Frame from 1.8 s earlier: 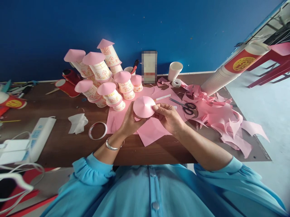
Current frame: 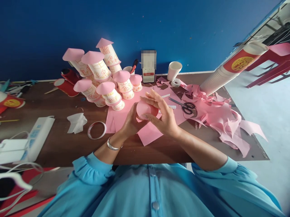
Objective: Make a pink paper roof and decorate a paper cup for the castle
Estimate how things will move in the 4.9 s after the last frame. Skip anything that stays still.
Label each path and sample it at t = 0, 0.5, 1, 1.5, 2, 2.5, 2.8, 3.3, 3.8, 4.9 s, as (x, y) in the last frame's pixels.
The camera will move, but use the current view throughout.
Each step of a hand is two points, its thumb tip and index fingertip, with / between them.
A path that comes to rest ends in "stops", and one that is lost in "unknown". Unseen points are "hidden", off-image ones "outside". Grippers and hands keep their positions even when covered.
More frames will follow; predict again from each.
paper cup with pink cone roof: (146, 110) (146, 111) (145, 109) (148, 117) (143, 120) stops
left hand: (149, 118)/(145, 105) (150, 118)/(145, 106) (151, 119)/(144, 105) (153, 126)/(146, 110) (144, 131)/(138, 112) (139, 117)/(134, 117) (141, 119)/(134, 117) (140, 120)/(135, 117) (142, 122)/(137, 117) (144, 107)/(140, 111)
right hand: (142, 114)/(148, 87) (141, 115)/(147, 90) (142, 115)/(147, 89) (155, 110)/(159, 89) (149, 114)/(148, 105) (147, 115)/(150, 108) (146, 119)/(148, 109) (146, 120)/(148, 109) (145, 122)/(147, 110) (147, 111)/(148, 108)

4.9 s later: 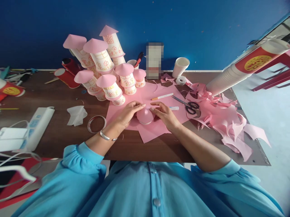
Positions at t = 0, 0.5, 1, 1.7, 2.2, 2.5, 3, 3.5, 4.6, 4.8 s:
paper cup with pink cone roof: (145, 116) (145, 116) (146, 115) (146, 115) (145, 115) (146, 115) (144, 112) (143, 105) (154, 79) (155, 77)
left hand: (146, 104)/(142, 107) (147, 105)/(143, 108) (137, 114)/(134, 105) (136, 118)/(131, 104) (140, 123)/(137, 111) (143, 125)/(140, 110) (148, 120)/(141, 105) (150, 113)/(138, 98) (142, 110)/(141, 108) (141, 111)/(141, 108)
right hand: (149, 108)/(150, 105) (149, 107)/(150, 104) (154, 107)/(156, 99) (141, 121)/(145, 99) (147, 116)/(152, 94) (147, 116)/(151, 96) (157, 107)/(157, 95) (147, 115)/(147, 103) (150, 90)/(152, 81) (149, 87)/(154, 79)

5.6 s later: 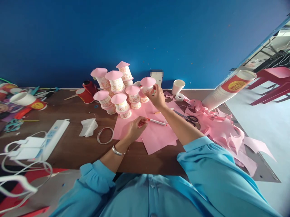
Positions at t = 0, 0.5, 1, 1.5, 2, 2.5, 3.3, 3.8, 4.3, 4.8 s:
paper cup with pink cone roof: (148, 86) (145, 86) stops
right hand: (145, 93)/(150, 86) (143, 93)/(147, 86) (140, 93)/(145, 87) (140, 94)/(145, 86) (141, 95)/(145, 87) (151, 108)/(149, 103) (157, 123)/(156, 123) (164, 105)/(161, 103) (168, 104)/(162, 104) (167, 112)/(163, 113)

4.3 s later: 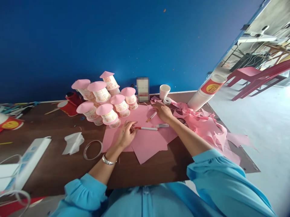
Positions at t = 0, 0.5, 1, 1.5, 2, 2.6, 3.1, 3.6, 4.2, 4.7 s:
white marker with red tip: (146, 128) (147, 128) (154, 114) (160, 115) stops
white marker with orange tip: (152, 116) (156, 116) (160, 116) (167, 115) stops
left hand: (136, 128)/(137, 123) (137, 129)/(139, 128) (141, 135)/(142, 129) (136, 140)/(140, 140) (136, 141)/(139, 141) (132, 139)/(133, 135) (114, 133)/(109, 132) (118, 128)/(109, 123) (132, 147)/(133, 139) (132, 143)/(132, 134)
right hand: (157, 109)/(152, 109) (156, 117)/(153, 118) (158, 116)/(154, 113) (152, 139)/(150, 135) (154, 134)/(155, 138) (156, 133)/(156, 136) (151, 137)/(150, 137) (146, 140)/(147, 142) (149, 159)/(147, 154) (161, 154)/(162, 158)

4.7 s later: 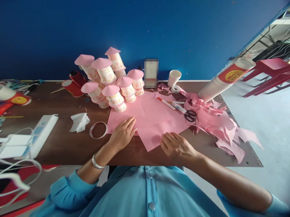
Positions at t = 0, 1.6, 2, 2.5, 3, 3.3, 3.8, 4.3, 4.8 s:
white marker with red tip: (166, 103) (166, 103) (166, 103) (166, 95) (164, 93) (161, 91) (160, 91) (164, 93) (168, 96)
white marker with orange tip: (176, 102) (176, 102) (176, 102) (176, 102) (176, 102) (176, 102) (176, 102) (176, 102) (164, 110)
pink paper sheet: (159, 125) (149, 135) (142, 139) (143, 140) (151, 132) (152, 134) (151, 135) (150, 134) (148, 134)
left hand: (135, 128)/(136, 120) (124, 127)/(122, 128) (117, 128)/(115, 128) (119, 128)/(118, 129) (126, 123)/(125, 118) (126, 124)/(125, 117) (125, 124)/(126, 119) (125, 123)/(125, 119) (122, 123)/(121, 119)
right hand: (164, 140)/(164, 144) (155, 143)/(151, 140) (178, 115)/(167, 111) (171, 103)/(170, 103) (162, 101)/(159, 100) (164, 91)/(158, 90) (162, 90)/(156, 89) (164, 95)/(155, 94) (165, 105)/(160, 102)

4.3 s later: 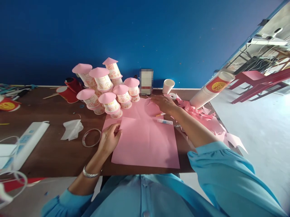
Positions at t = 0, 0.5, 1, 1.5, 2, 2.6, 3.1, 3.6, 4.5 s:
white marker with orange tip: (161, 115) (160, 117) (164, 109) (163, 107) stops
small white and grey glue tube: (165, 122) (165, 122) (165, 114) hidden hidden hidden hidden hidden hidden
pink paper sheet: (146, 141) (143, 141) (145, 138) (148, 139) (149, 130) (148, 129) stops
thin tape ring: (92, 138) (92, 138) (92, 138) (92, 138) (92, 138) (92, 138) (93, 137) (129, 138) (131, 138)
left hand: (121, 130)/(121, 126) (118, 130)/(117, 126) (119, 129)/(118, 125) (119, 130)/(118, 133) (119, 134)/(120, 130) (121, 148)/(124, 146) (97, 143)/(98, 141) (125, 145)/(128, 147) (119, 147)/(122, 146)
right hand: (159, 103)/(150, 101) (161, 112)/(155, 109) (166, 120)/(160, 119) (159, 119)/(155, 115) (159, 114)/(159, 113) (150, 125)/(146, 118) (151, 128)/(145, 121) (150, 135)/(146, 130) (138, 142)/(140, 145)

